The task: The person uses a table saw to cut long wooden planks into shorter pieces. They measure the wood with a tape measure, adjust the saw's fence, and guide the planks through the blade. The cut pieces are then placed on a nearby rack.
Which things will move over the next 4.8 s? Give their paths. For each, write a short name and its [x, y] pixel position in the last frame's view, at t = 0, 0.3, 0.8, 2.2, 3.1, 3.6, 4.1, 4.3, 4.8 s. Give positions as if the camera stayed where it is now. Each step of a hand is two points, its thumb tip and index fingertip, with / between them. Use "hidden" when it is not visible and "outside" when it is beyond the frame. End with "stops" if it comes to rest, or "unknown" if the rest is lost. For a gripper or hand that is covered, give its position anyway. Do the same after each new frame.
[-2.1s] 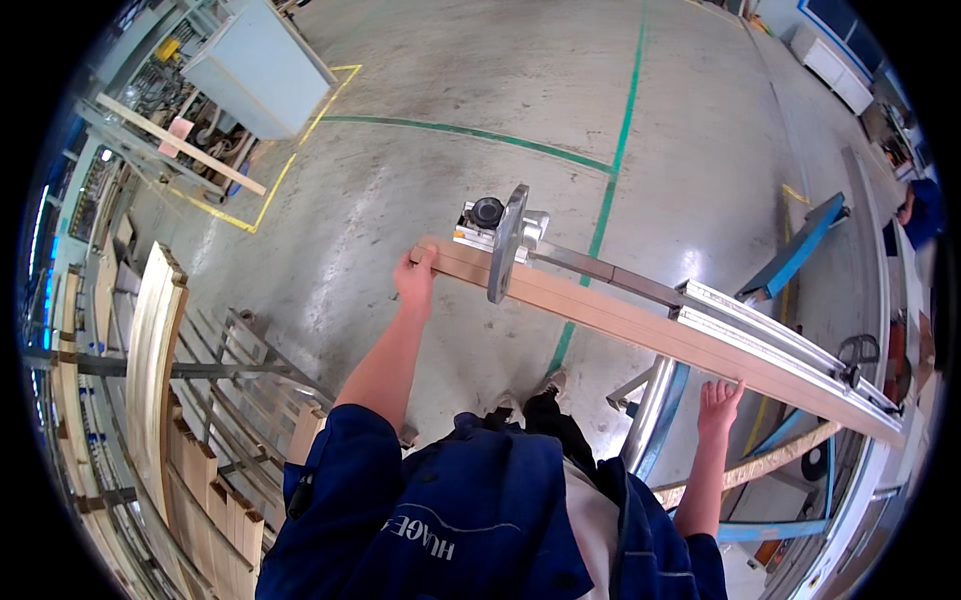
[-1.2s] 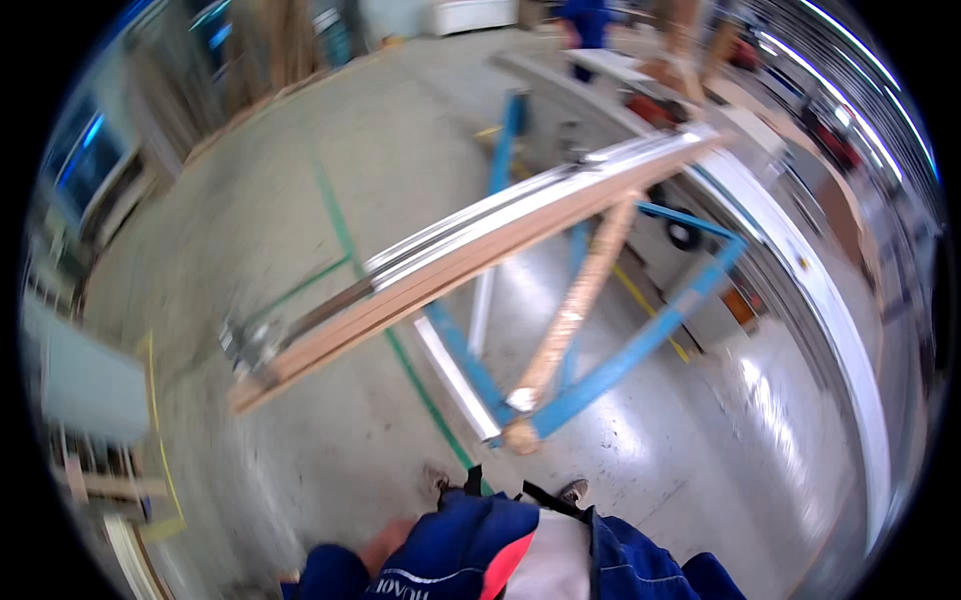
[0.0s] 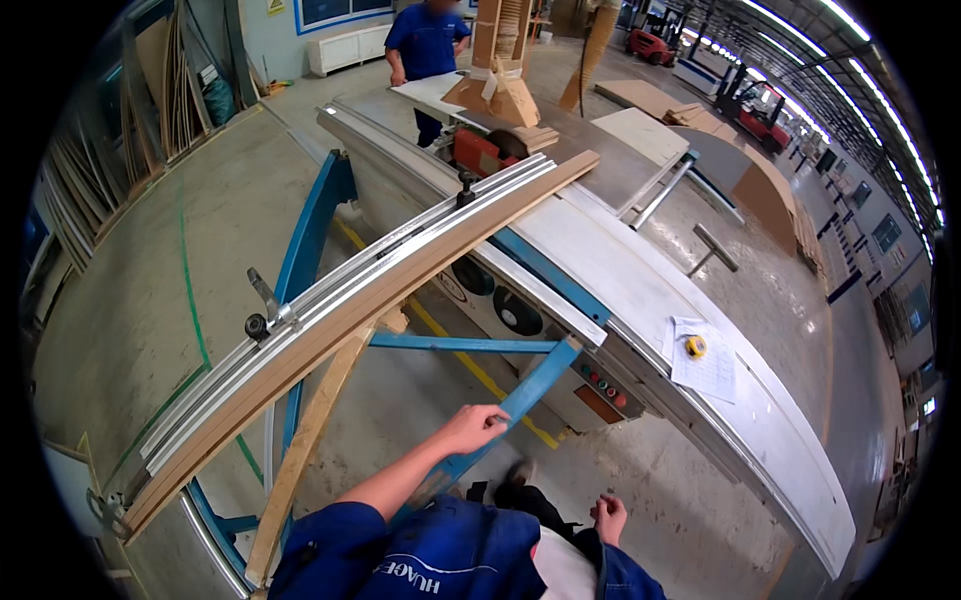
long wooden planks held together: [353, 312] [353, 312] [432, 282] [437, 268] [419, 270] [409, 275] [379, 304] [358, 323] [333, 366]
left hand: [501, 425]/[503, 414] [481, 309]/[474, 292] [445, 273]/[445, 243] [449, 251]/[447, 224] [451, 241]/[445, 220] [456, 236]/[447, 218] [472, 282]/[462, 263] [456, 356]/[443, 349] [266, 383]/[277, 388]
right hand: [598, 498]/[599, 495] [586, 366]/[584, 362] [504, 232]/[490, 193] [493, 218]/[478, 186] [491, 216]/[476, 183] [490, 222]/[477, 185] [503, 226]/[483, 192] [507, 225]/[484, 194] [531, 308]/[516, 279]

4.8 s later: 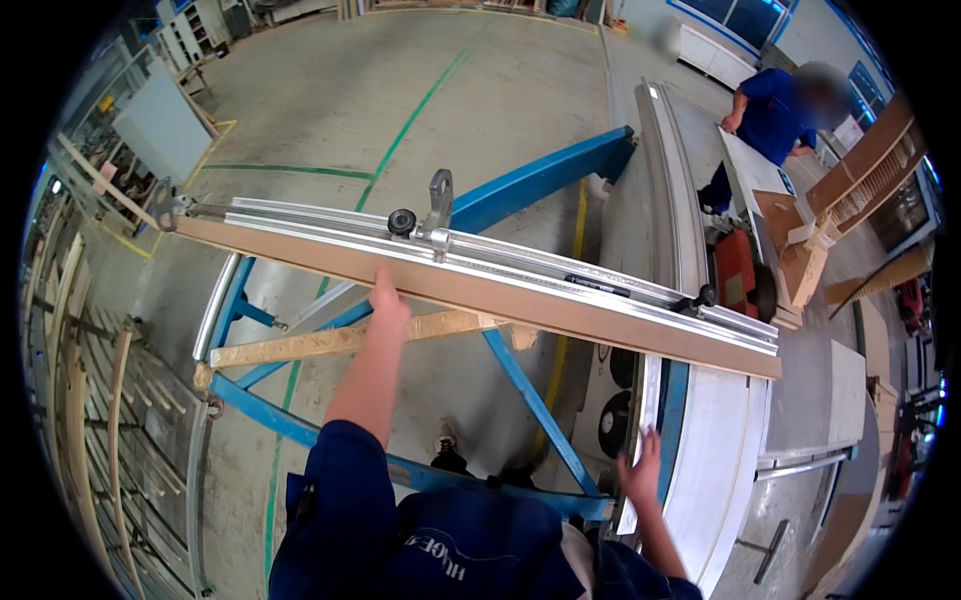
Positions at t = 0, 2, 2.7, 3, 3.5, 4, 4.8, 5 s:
long wooden planks held together: [458, 292] hidden [556, 477] [417, 387] [408, 310] [409, 302] [318, 272] [310, 268]

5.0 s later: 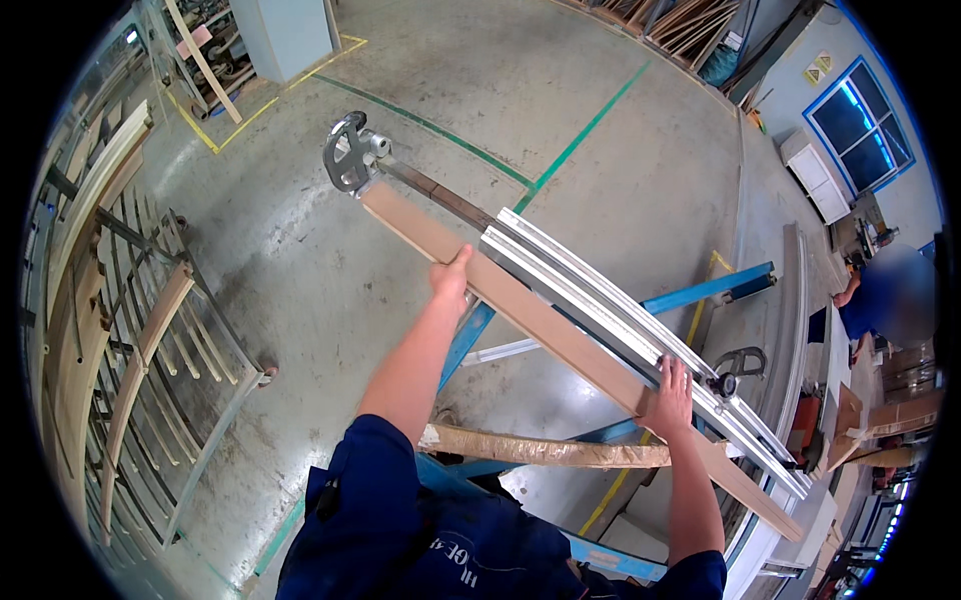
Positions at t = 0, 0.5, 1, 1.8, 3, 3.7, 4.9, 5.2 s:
long wooden planks held together: [578, 351] [580, 348] [586, 335] [579, 334] [578, 338] [579, 338] [559, 352] [589, 368]
left hand: [469, 246]/[462, 253] [472, 242]/[467, 250] [467, 237]/[463, 252] [445, 223]/[442, 240] [373, 185]/[363, 186] [369, 188]/[361, 195] [351, 180]/[349, 181] [379, 225]/[356, 226]
right hand: [637, 422]/[669, 358] [646, 408]/[670, 358] [648, 405]/[673, 357] [644, 399]/[674, 358] [646, 405]/[676, 362] [643, 401]/[674, 358] [636, 401]/[670, 362] [620, 386]/[660, 352]

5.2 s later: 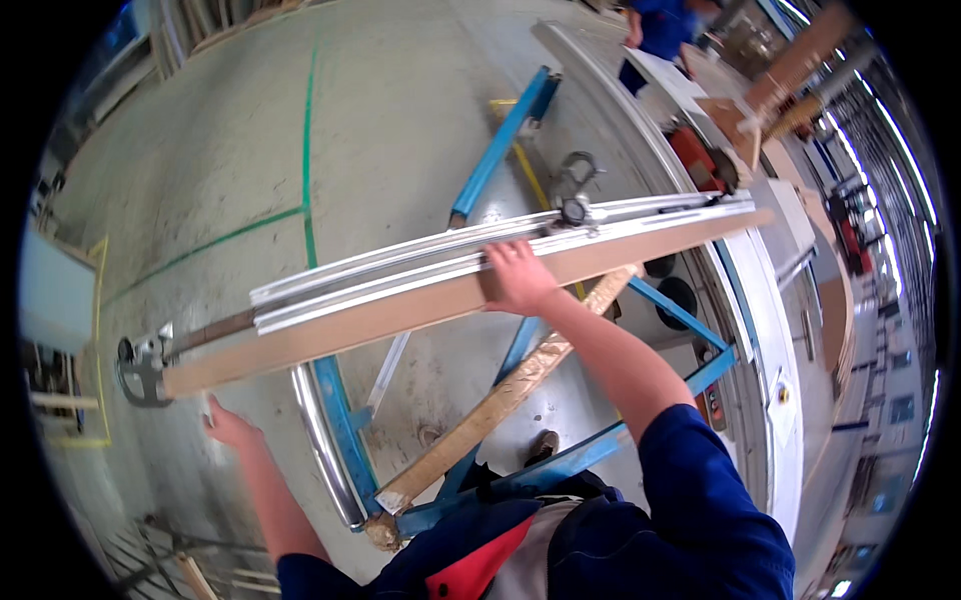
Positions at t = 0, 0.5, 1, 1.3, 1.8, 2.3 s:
long wooden planks held together: [473, 292] [527, 236] [527, 236] [574, 250] [591, 254] [591, 270]
left hand: [211, 395]/[204, 409] [571, 389]/[568, 387] [678, 292]/[676, 297] [666, 230]/[656, 236] [663, 225]/[650, 230] [661, 235]/[647, 239]
right hand: [485, 306]/[488, 246] [618, 396]/[628, 359] [709, 372]/[715, 355] [734, 357]/[736, 342] [731, 234]/[734, 222] [718, 216]/[719, 208]

